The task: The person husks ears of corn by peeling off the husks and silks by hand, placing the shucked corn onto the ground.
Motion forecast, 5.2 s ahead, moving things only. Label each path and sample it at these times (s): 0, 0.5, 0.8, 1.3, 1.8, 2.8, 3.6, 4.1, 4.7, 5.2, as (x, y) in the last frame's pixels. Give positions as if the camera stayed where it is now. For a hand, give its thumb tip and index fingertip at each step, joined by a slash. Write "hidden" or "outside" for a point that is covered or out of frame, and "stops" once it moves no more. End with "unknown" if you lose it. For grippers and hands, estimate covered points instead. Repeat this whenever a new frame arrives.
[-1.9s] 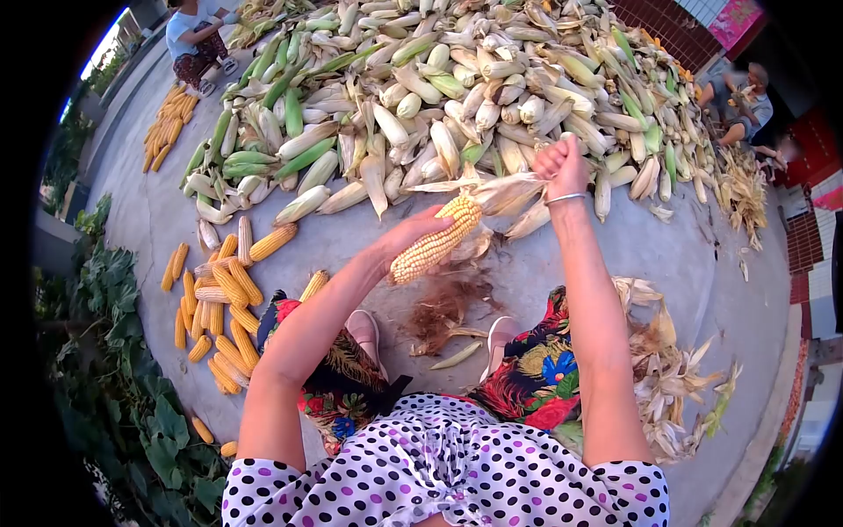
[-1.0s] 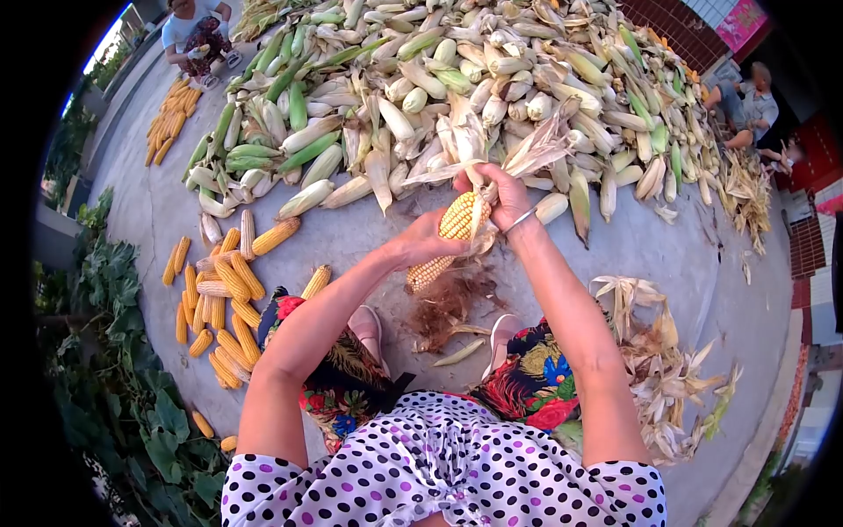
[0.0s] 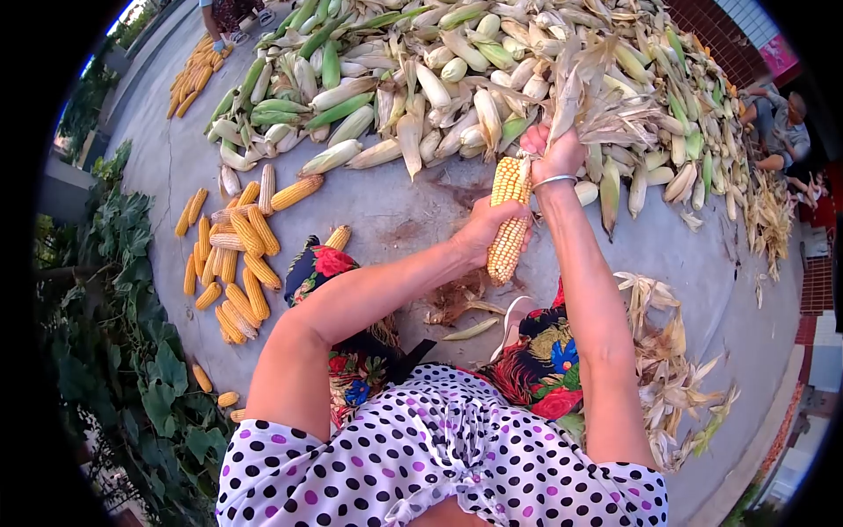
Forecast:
pale yellow ear of corn: (507, 219) (358, 197) (255, 214) (309, 243) (293, 235) stops
bunch of dry corn husks: (580, 99) (621, 252) (635, 320) (653, 320) hidden hidden hidden hidden hidden hidden
shucked yellow ear of corn: (336, 241) (336, 241) (336, 241) (347, 237) (342, 235) (307, 242) stops
loose strip of corn husk: hidden (488, 223) (488, 223) (487, 222) (607, 301) hidden hidden hidden hidden hidden
large golden ear of corn: (582, 194) (582, 194) (582, 194) (582, 194) (582, 194) (563, 193) (551, 221) (534, 226) (577, 219) (588, 214)
left hand: (526, 210)/(529, 213) (364, 216)/(350, 192) (274, 229)/(272, 214) (343, 259)/(352, 243) (340, 254)/(345, 239) (404, 213)/(394, 198) (579, 160)/(592, 166) (521, 145)/(542, 154) (535, 221)/(535, 246) (527, 228)/(547, 266)
right hand: (564, 111)/(552, 121) (628, 278)/(641, 246) (626, 311)/(633, 304) (514, 246)/(509, 219) (608, 287)/(613, 288) (557, 200)/(558, 181) (573, 208)/(554, 187) (569, 203)/(547, 190) (617, 154)/(608, 155) (644, 158)/(614, 162)

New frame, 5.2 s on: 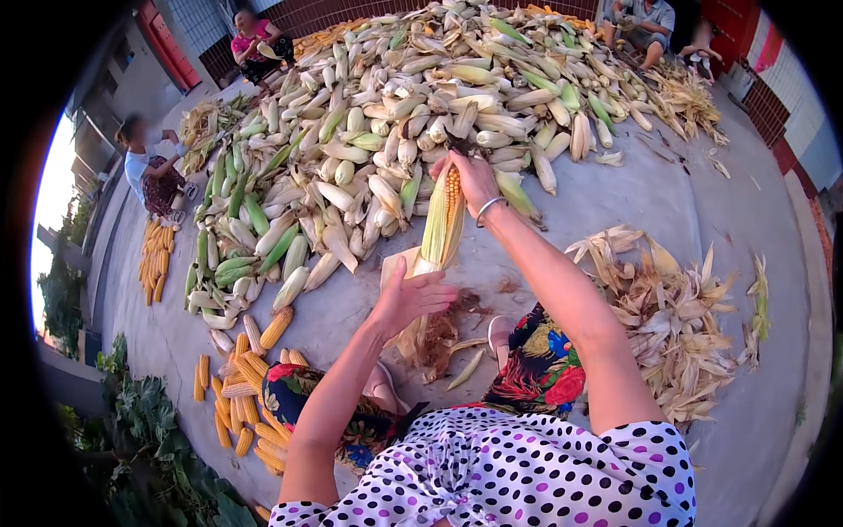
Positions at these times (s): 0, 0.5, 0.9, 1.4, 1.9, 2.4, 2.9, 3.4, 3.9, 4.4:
large golden ear of corn: (444, 217) (406, 240) (414, 272) (439, 310) (398, 268) (387, 260) (412, 312) (402, 307) (433, 313) (439, 296)
bunch of pale green and cream husks: hidden hidden hidden (449, 242) (359, 217) (342, 222) (419, 229) (362, 234) (408, 248) (434, 221)
left hand: (402, 256)/(447, 275) (369, 227)/(414, 219) (407, 238)/(425, 245) (444, 317)/(452, 307) (387, 248)/(396, 249) (387, 243)/(378, 240) (411, 292)/(425, 295) (382, 277)/(401, 277) (394, 267)/(396, 282) (367, 264)/(376, 261)
right hand: (452, 149)/(438, 168) (417, 191)/(406, 213) (438, 195)/(428, 210) (521, 172)/(511, 179) (425, 244)/(426, 255) (412, 307)/(430, 317) (461, 179)/(462, 188) (407, 286)/(409, 282) (406, 283)/(401, 279) (429, 243)/(422, 249)

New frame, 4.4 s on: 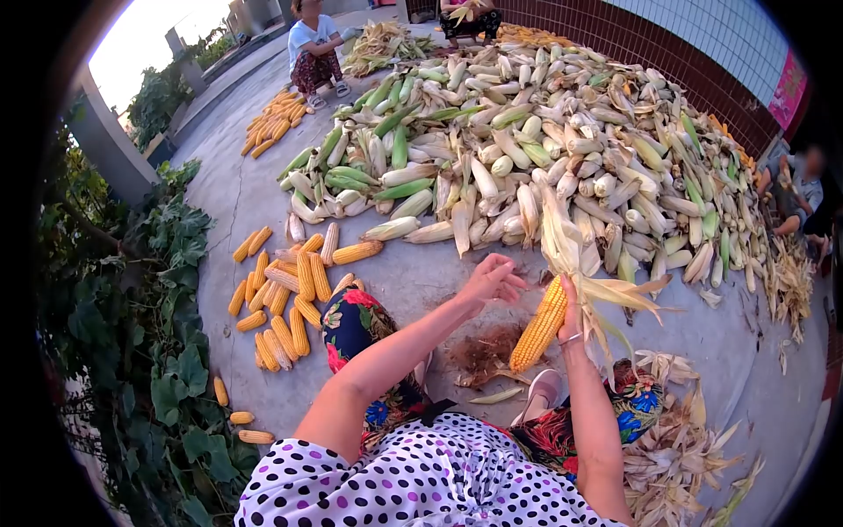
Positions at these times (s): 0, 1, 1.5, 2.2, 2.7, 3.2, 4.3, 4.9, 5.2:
large golden ear of corn: (540, 325) (524, 333) (512, 349) (520, 341) (547, 341) (546, 336) (298, 239) (315, 242) (315, 242)
bunch of pale green and cream husks: (580, 263) (592, 260) (564, 251) (596, 251) (618, 254) (615, 238) (674, 415) hidden hidden
left hand: (511, 262)/(515, 263) (539, 357)/(542, 328) (520, 381)/(531, 351) (525, 373)/(533, 355) (565, 358)/(569, 361) (559, 347)/(563, 352) (307, 252)/(304, 235) (434, 230)/(426, 217) (446, 213)/(438, 200)
right hand: (565, 278)/(554, 279) (570, 276)/(560, 273) (562, 283)/(549, 277) (608, 270)/(592, 261) (623, 264)/(610, 250) (624, 252)/(610, 239) (677, 398)/(688, 388) (548, 305)/(553, 298) (555, 286)/(559, 279)

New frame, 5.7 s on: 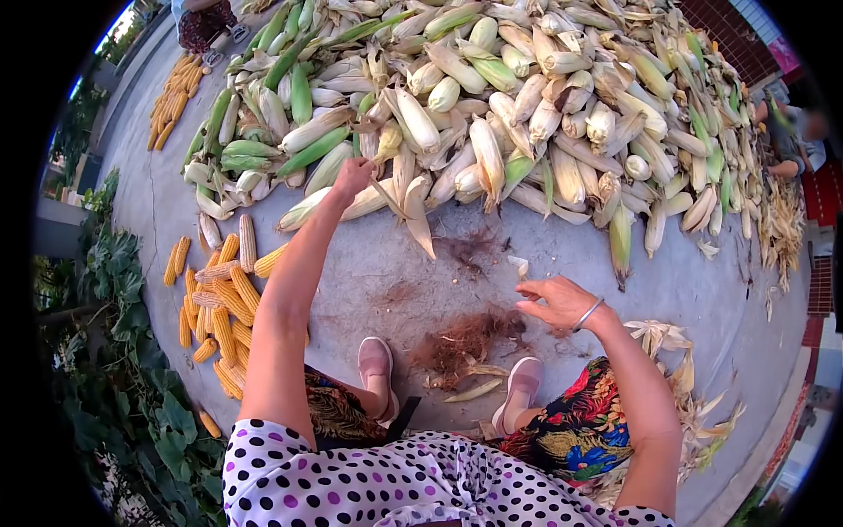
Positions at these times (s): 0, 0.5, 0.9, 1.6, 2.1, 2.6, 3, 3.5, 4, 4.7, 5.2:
small, patchy ear of corn: (373, 134) (529, 206) (491, 228) (474, 319) (480, 338) (476, 320) (576, 338) (603, 364) (603, 369) (554, 399) (578, 361)
left hand: (371, 163)/(374, 172) (450, 293)/(470, 291) (398, 258)/(435, 238) (469, 289)/(474, 278) (482, 306)/(484, 295) (432, 250)/(448, 237) (519, 386)/(521, 388) (529, 432)/(537, 416) (541, 382)/(555, 377) (567, 375)/(590, 364) (558, 333)/(560, 361)
right hand: (523, 306)/(523, 290) (558, 203)/(491, 208) (484, 307)/(485, 291) (502, 315)/(512, 271) (498, 311)/(499, 293) (515, 319)/(497, 308) (654, 209)/(644, 214) (699, 247)/(689, 268) (711, 264)/(698, 289) (686, 314)/(666, 360) (647, 286)/(628, 320)

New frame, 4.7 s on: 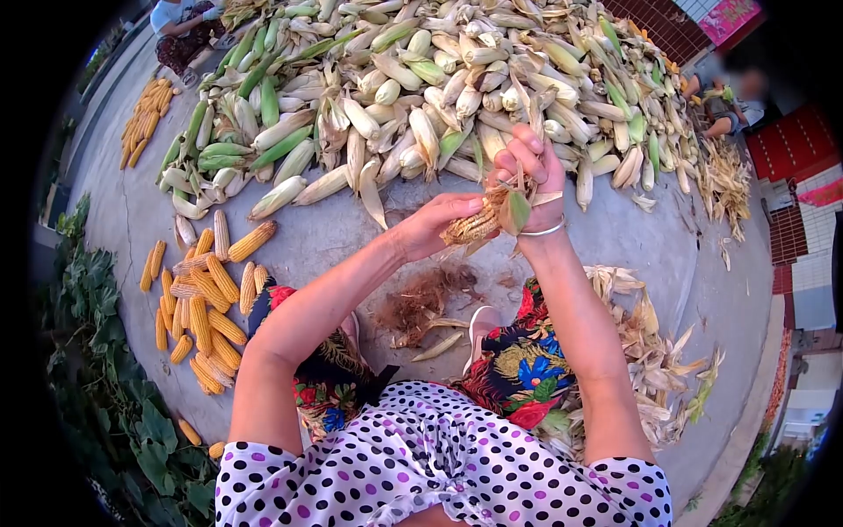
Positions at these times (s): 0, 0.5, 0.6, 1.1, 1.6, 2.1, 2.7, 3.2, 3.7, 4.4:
small, patchy ear of corn: (477, 221) (501, 223) (492, 226) (484, 234) (504, 242) (467, 229) (453, 247) (439, 239) (436, 233) (462, 221)
bunch of brown and green husks: hidden hidden hidden (534, 195) (557, 199) (495, 163) (464, 171) (506, 180) hidden hidden
left hand: (477, 191)/(505, 210) (479, 203)/(493, 245) (482, 198)/(502, 232) (495, 243)/(513, 214) (497, 266)/(517, 247) (471, 234)/(487, 227) (487, 231)/(475, 242) (476, 230)/(470, 238) (462, 224)/(459, 226) (470, 239)/(459, 185)
right hand: (541, 127)/(535, 150) (535, 154)/(528, 179) (524, 149)/(516, 172) (580, 144)/(572, 158) (601, 158)/(593, 167) (546, 152)/(509, 166) (484, 158)/(463, 171) (526, 158)/(517, 174) (502, 235)/(500, 252) (467, 180)/(458, 195)

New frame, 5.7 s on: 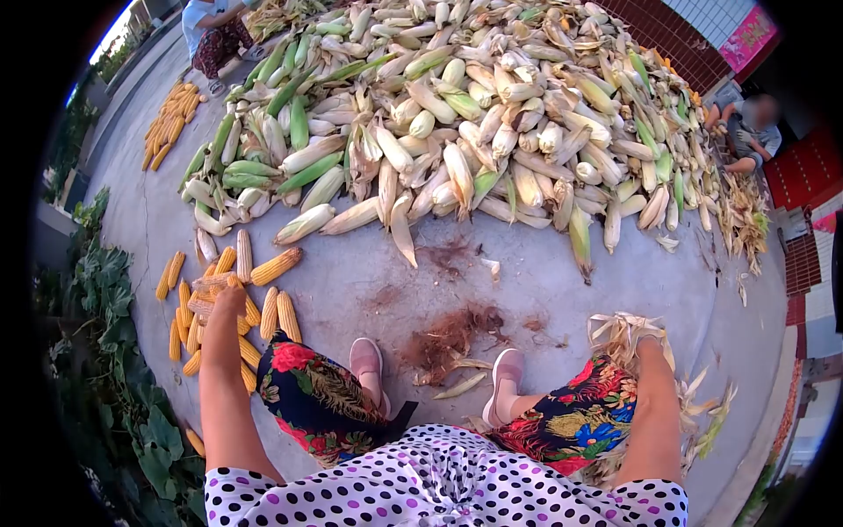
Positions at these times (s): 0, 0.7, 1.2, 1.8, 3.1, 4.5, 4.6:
orange-yellow ear of corn with cream husk: (458, 175) (462, 168) (465, 168) (520, 189) (534, 317) (460, 312) (456, 304)
left hand: (243, 311)/(241, 298) (459, 198)/(461, 204) (464, 191)/(464, 195) (501, 189)/(509, 195) (497, 272)/(522, 296) (482, 301)/(449, 259) (478, 296)/(442, 257)
right hand: (631, 361)/(636, 359) (549, 282)/(546, 280) (545, 277)/(542, 271) (519, 221)/(532, 199) (563, 208)/(542, 234) (473, 249)/(480, 265) (471, 253)/(495, 268)

